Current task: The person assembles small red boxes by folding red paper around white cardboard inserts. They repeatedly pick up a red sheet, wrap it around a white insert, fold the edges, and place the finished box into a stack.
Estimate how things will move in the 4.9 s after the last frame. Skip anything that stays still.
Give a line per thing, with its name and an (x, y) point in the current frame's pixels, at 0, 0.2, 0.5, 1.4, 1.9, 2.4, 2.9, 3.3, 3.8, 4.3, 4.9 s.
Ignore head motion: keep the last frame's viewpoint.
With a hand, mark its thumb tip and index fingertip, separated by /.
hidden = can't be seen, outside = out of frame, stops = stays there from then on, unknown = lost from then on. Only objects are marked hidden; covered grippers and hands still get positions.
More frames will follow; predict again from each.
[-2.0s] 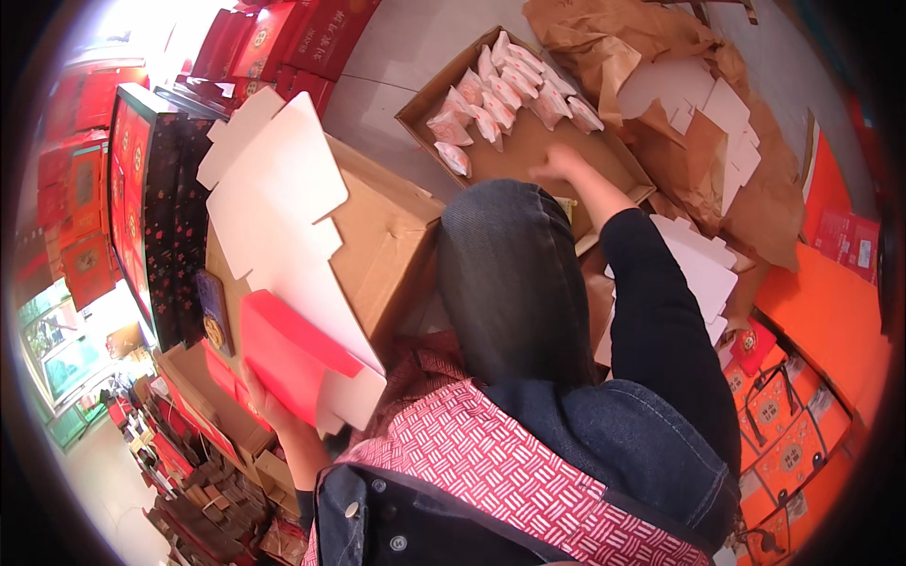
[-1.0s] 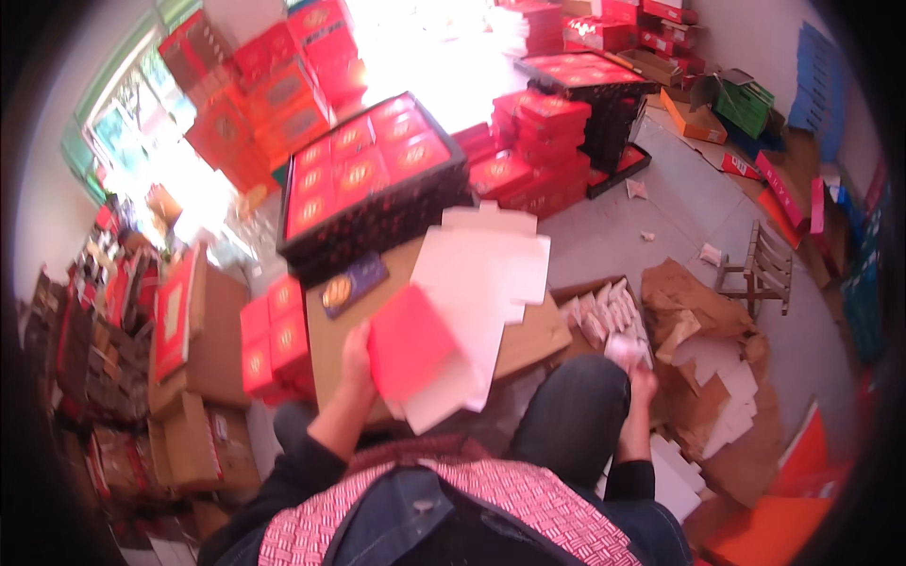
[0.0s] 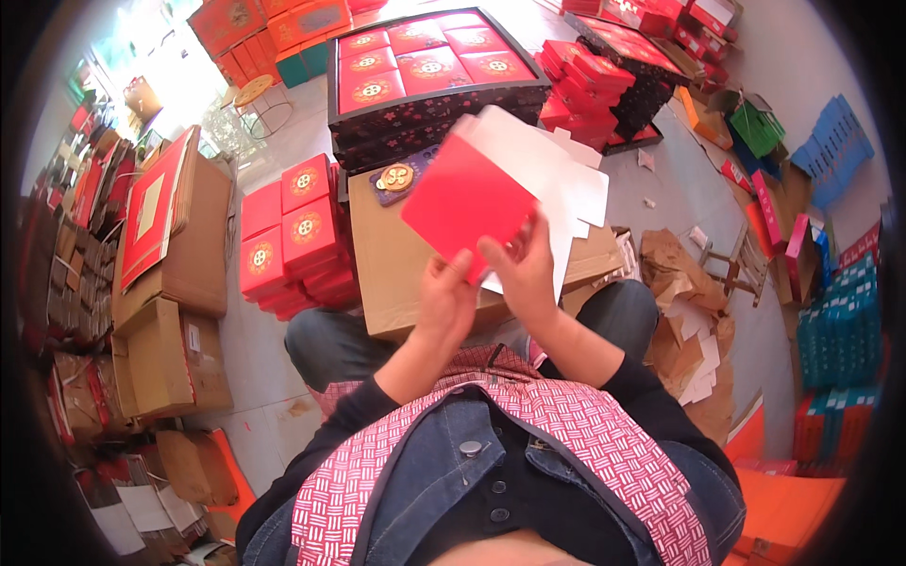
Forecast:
small red folding box: (467, 205) (503, 242) (573, 320) (600, 359) (608, 365) (606, 361) (603, 364) (602, 362) (608, 373) stops
left hand: (455, 247)/(466, 231) (447, 275)/(454, 251) (551, 293)/(541, 249) (602, 332)/(602, 320) (612, 336)/(610, 325) (610, 341)/(602, 311) (605, 346)/(606, 330) (598, 338)/(596, 328) (616, 354)/(614, 343) (636, 365)/(637, 357) (637, 364)/(637, 358)
right hand: (485, 245)/(525, 200) (533, 246)/(571, 199) (614, 317)/(629, 279) (644, 347)/(640, 343) (634, 322)/(628, 321) (625, 330)/(616, 307) (616, 331)/(608, 318) (648, 330)/(639, 327) (648, 341)/(643, 330) (657, 356)/(652, 342) (644, 368)/(650, 353)

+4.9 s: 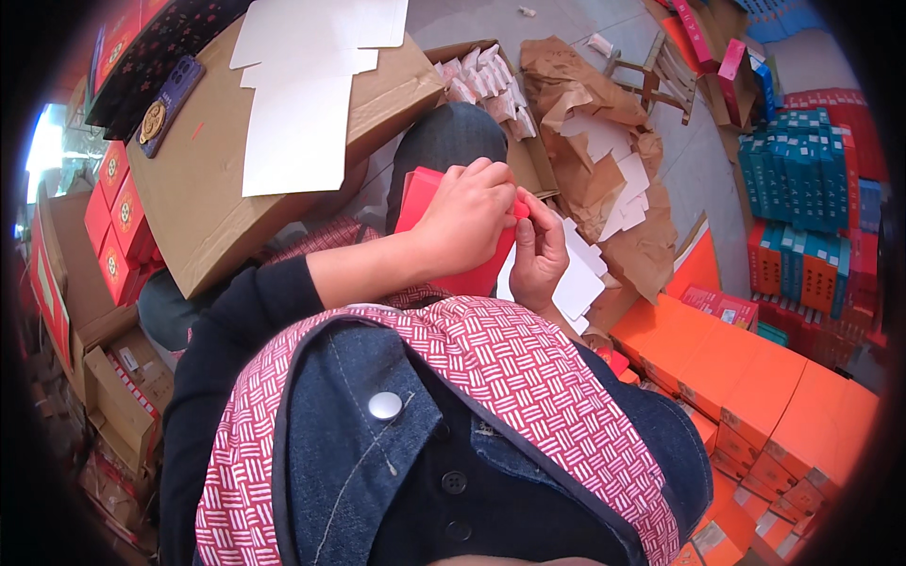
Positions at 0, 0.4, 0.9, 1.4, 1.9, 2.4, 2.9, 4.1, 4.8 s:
small red folding box: (462, 241) (458, 239) (459, 239) (459, 239) (459, 240) (461, 240) (454, 232) (454, 241) (396, 210)
left hand: (507, 218)/(502, 211) (505, 217)/(500, 210) (510, 221)/(507, 211) (508, 223)/(506, 214) (512, 226)/(507, 214) (510, 226)/(506, 210) (445, 197)/(440, 153) (462, 225)/(453, 181) (391, 155)/(378, 135)
right hand: (520, 221)/(526, 198) (515, 227)/(522, 203) (535, 210)/(535, 199) (529, 216)/(524, 211) (525, 225)/(523, 207) (530, 217)/(530, 192) (525, 219)/(521, 196) (519, 225)/(510, 213) (533, 169)/(537, 119)

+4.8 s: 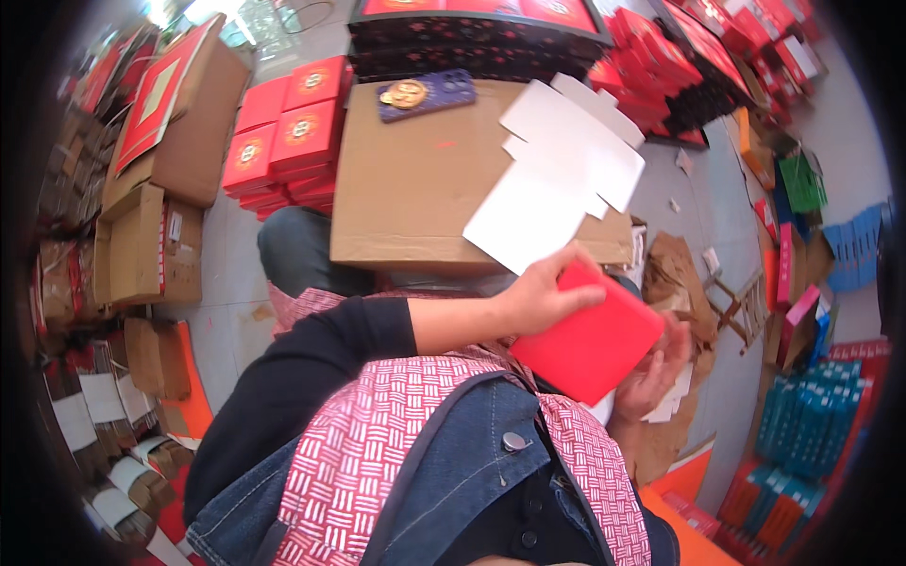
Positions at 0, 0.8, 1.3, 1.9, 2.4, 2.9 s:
small red folding box: (587, 335) (282, 124) (323, 78) (323, 82) stops
left hand: (597, 295)/(593, 275) (255, 147)/(263, 149) (294, 82)/(278, 98) (468, 238)/(480, 207) (492, 241)/(491, 238) (489, 237)/(485, 237)
right hand: (663, 354)/(679, 323) (371, 129)/(377, 73) unknown

